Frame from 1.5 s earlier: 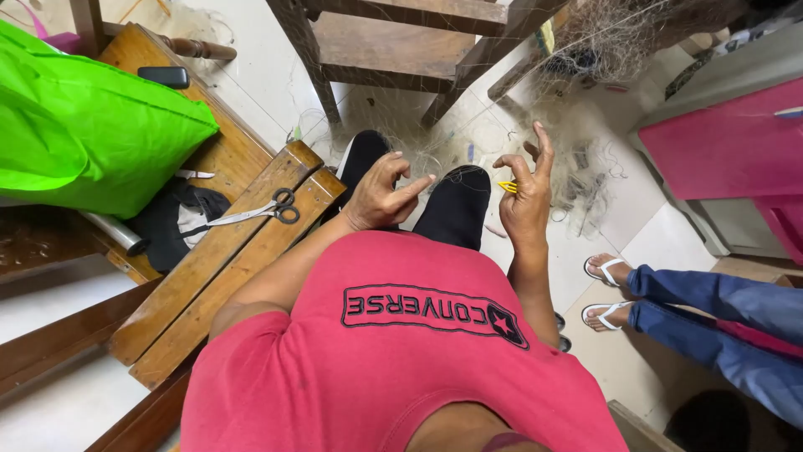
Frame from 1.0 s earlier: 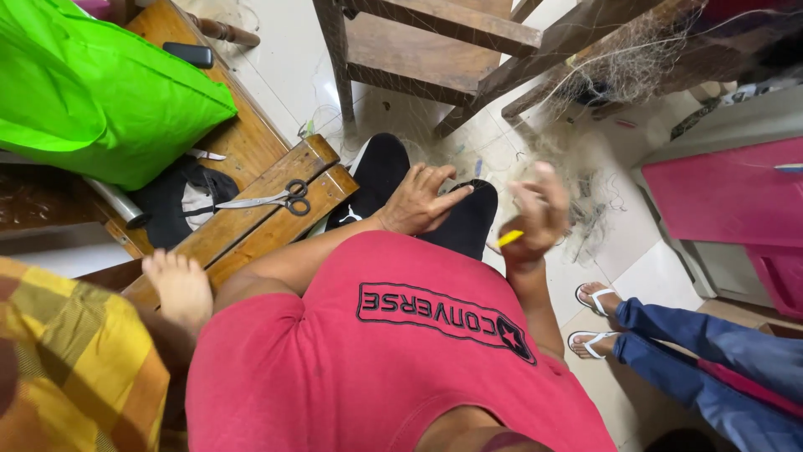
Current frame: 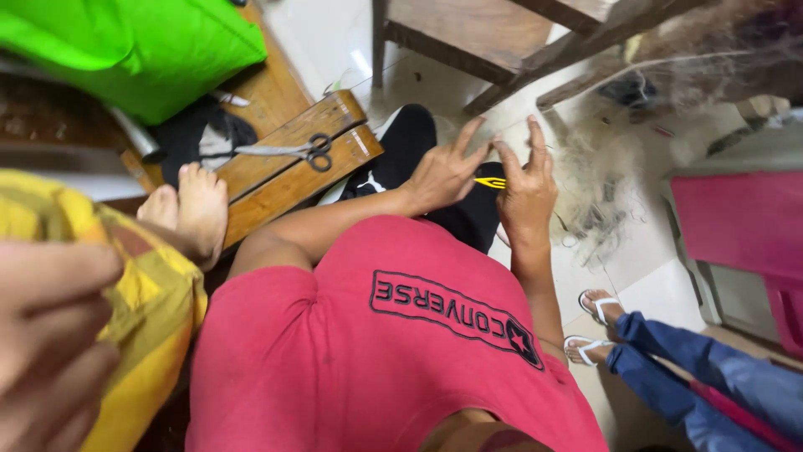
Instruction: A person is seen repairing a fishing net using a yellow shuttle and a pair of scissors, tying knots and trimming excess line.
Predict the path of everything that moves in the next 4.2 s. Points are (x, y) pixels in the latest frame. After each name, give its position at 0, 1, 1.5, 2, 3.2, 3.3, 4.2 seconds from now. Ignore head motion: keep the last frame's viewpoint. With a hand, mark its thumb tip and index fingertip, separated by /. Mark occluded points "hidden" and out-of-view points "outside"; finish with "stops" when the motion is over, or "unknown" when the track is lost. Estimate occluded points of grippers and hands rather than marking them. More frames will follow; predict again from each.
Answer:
yellow netting shuttle: (493, 183) (340, 145) (485, 207) (520, 225) (509, 197) (510, 196) (511, 211)
black-handled scissors: (284, 151) (321, 143) (430, 192) (506, 201) (492, 166) (491, 166) (491, 177)
translucent fishing net: (540, 82) (552, 84) (539, 106) (522, 106) (498, 74) (499, 71) (492, 79)
left hand: (473, 173)/(491, 144) (444, 169)/(465, 138) (478, 191)/(498, 158) (465, 176)/(495, 160) (457, 155)/(482, 135) (456, 155)/(482, 136) (457, 163)/(482, 141)
right hand: (520, 163)/(495, 144) (346, 129)/(349, 124) (449, 220)/(465, 202) (499, 240)/(494, 229) (482, 201)/(485, 208) (482, 201)/(485, 207) (482, 216)/(487, 219)

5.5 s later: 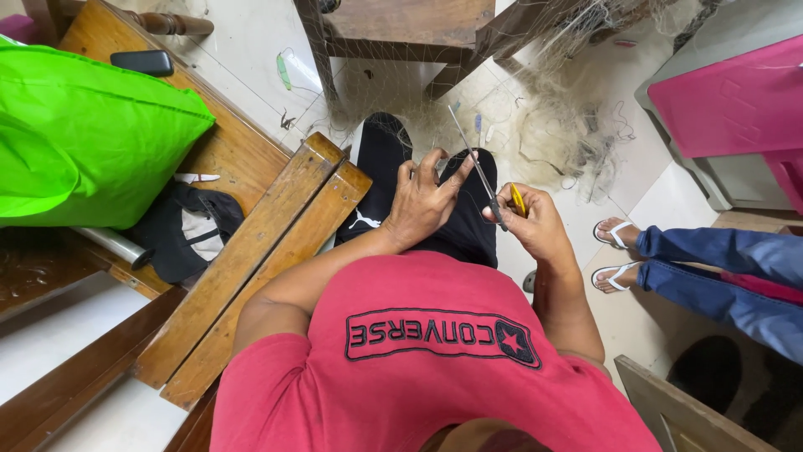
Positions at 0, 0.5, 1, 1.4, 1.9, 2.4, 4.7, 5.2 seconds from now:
yellow netting shuttle: (517, 200) (517, 203) (492, 213) (489, 213) (488, 210) (475, 232) (709, 98) (665, 115)
black-handled scissors: (484, 178) (482, 181) (469, 185) (463, 183) (460, 181) (442, 233) (296, 211) (296, 211)
translucent fishing net: (433, 94) (428, 97) (423, 96) (420, 94) (418, 96) (413, 101) (417, 96) (434, 96)
left hand: (454, 183)/(473, 159) (454, 182)/(470, 156) (455, 180)/(473, 154) (454, 180)/(472, 154) (453, 182)/(471, 156) (452, 181)/(467, 154) (425, 183)/(442, 168) (435, 190)/(459, 181)
right hand: (488, 212)/(495, 213) (490, 213)/(496, 217) (482, 215)/(475, 227) (476, 213)/(475, 225) (468, 211)/(475, 224) (452, 250)/(455, 247) (686, 89)/(729, 79) unknown

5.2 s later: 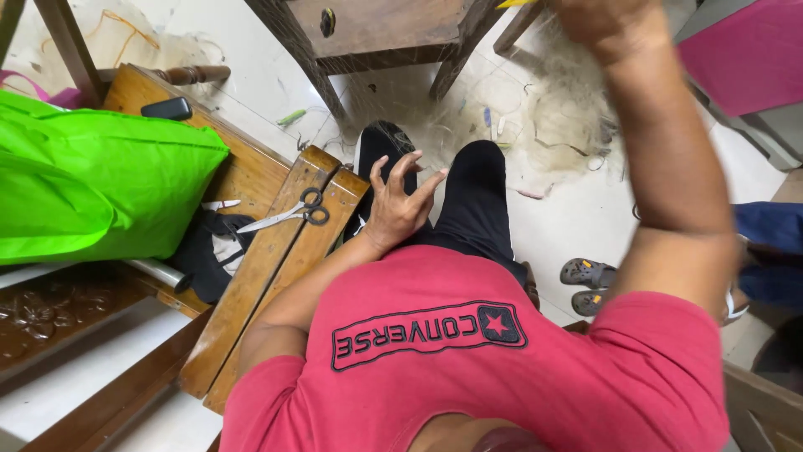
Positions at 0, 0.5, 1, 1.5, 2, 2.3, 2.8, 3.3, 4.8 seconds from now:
yellow netting shuttle: (651, 64) (606, 89) (564, 113) (523, 205) (478, 158) (467, 151) (455, 150) (464, 150) (460, 155)
translucent fishing net: (408, 88) (455, 68) (402, 99) (402, 108) (399, 114) (398, 117) (397, 110) (398, 116) (416, 94)
left hand: (425, 180)/(444, 166) (469, 140)/(488, 123) (415, 174)/(431, 158) (428, 187)/(439, 175) (425, 178)/(429, 169) (416, 175)/(423, 161) (401, 156)/(413, 142) (410, 160)/(417, 153) (411, 149)/(417, 146)

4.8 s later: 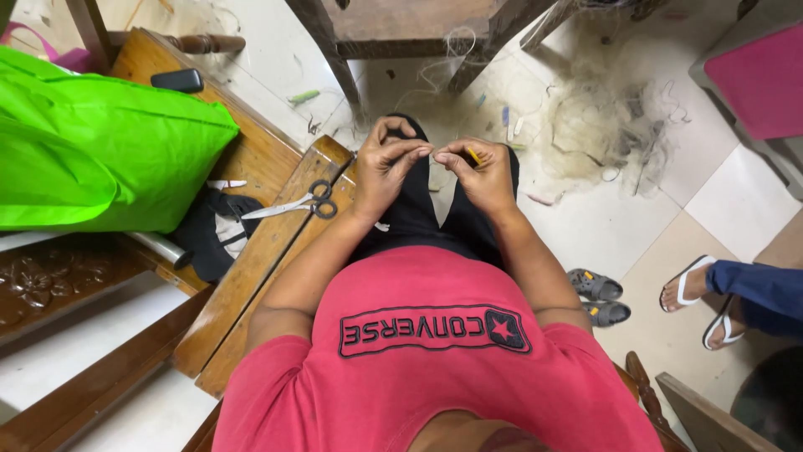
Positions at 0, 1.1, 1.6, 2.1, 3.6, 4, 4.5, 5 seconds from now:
yellow netting shuttle: (473, 156) (468, 171) (468, 191) (463, 180) (432, 186) (432, 188) (419, 194) (415, 196)
translucent fishing net: (433, 88) (431, 61) (414, 76) (396, 96) (383, 92) (376, 99) (371, 99) (369, 102)
left hand: (423, 145)/(429, 143) (411, 93)/(422, 92) (410, 111)/(422, 106) (388, 136)/(398, 126) (397, 143)/(386, 144) (378, 150)/(385, 137) (386, 155)/(405, 142) (402, 155)/(410, 149)
right hand: (433, 153)/(436, 151) (465, 153)/(461, 156) (443, 174)/(445, 177) (431, 153)/(432, 152) (397, 156)/(395, 152) stops

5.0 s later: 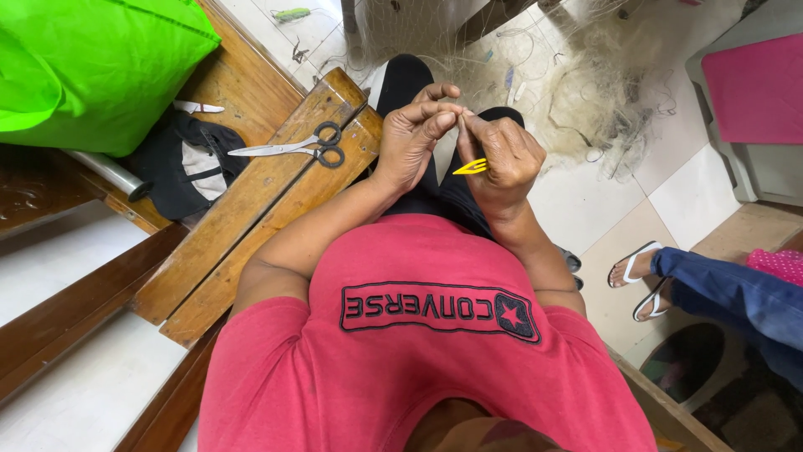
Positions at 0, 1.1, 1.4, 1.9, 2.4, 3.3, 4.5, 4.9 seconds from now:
yellow netting shuttle: (473, 167) (578, 149) (526, 166) (549, 78) (445, 12) (450, 45) (495, 191) (467, 217)
translucent fishing net: (433, 44) (431, 39) (425, 34) (423, 33) (399, 33) (412, 43) (448, 64) (447, 66)
left hand: (452, 115)/(461, 109) (433, 104)/(436, 107) (420, 98)/(423, 103) (438, 109)/(441, 105) (439, 126)/(436, 127) (441, 137)/(439, 138) (446, 132)/(453, 126) (445, 131)/(452, 126)
right hand: (464, 115)/(460, 118) (589, 128)/(574, 122) (525, 179)/(513, 149) (489, 74)/(476, 86) (427, 88)/(448, 99) (440, 123)/(443, 124) (495, 183)/(501, 176) (437, 204)/(431, 189)

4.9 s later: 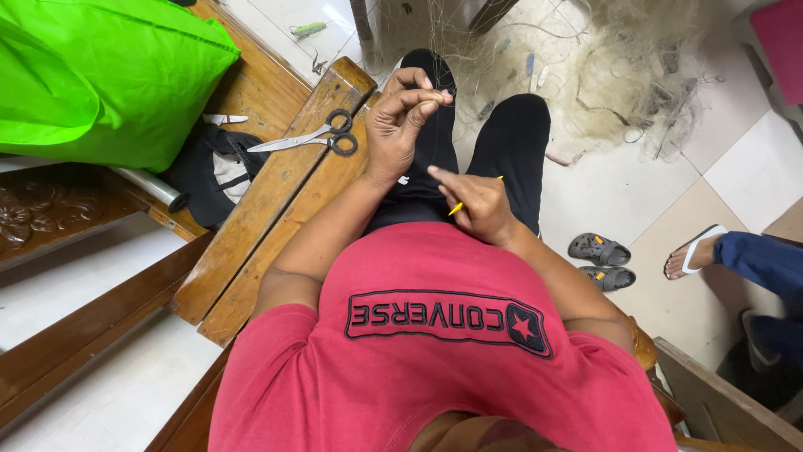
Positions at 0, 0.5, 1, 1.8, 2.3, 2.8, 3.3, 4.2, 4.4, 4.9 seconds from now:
yellow netting shuttle: (474, 196) (479, 199) (488, 190) hidden hidden (404, 57) (414, 54) (437, 63) (435, 79) (421, 109)
translucent fishing net: (429, 35) (431, 32) (426, 34) (362, 31) (357, 32) (377, 29) (385, 19) (463, 21) (445, 43) (434, 74)
left hand: (435, 103)/(443, 97) (440, 99)/(448, 93) (435, 104)/(440, 96) (403, 111)/(407, 104) (401, 112)/(402, 108) (390, 107)/(391, 107) (397, 94)/(404, 88) (428, 91)/(434, 87) (423, 101)/(432, 98) (412, 119)/(417, 117)
right hand: (442, 186)/(434, 169) (453, 203)/(429, 193) (465, 196)/(444, 180) (402, 72)/(422, 81) (389, 81)/(411, 92) (397, 91)/(391, 100) (412, 111)/(398, 96) (415, 129)/(440, 120) (412, 141)/(443, 128) (424, 182)/(427, 180)

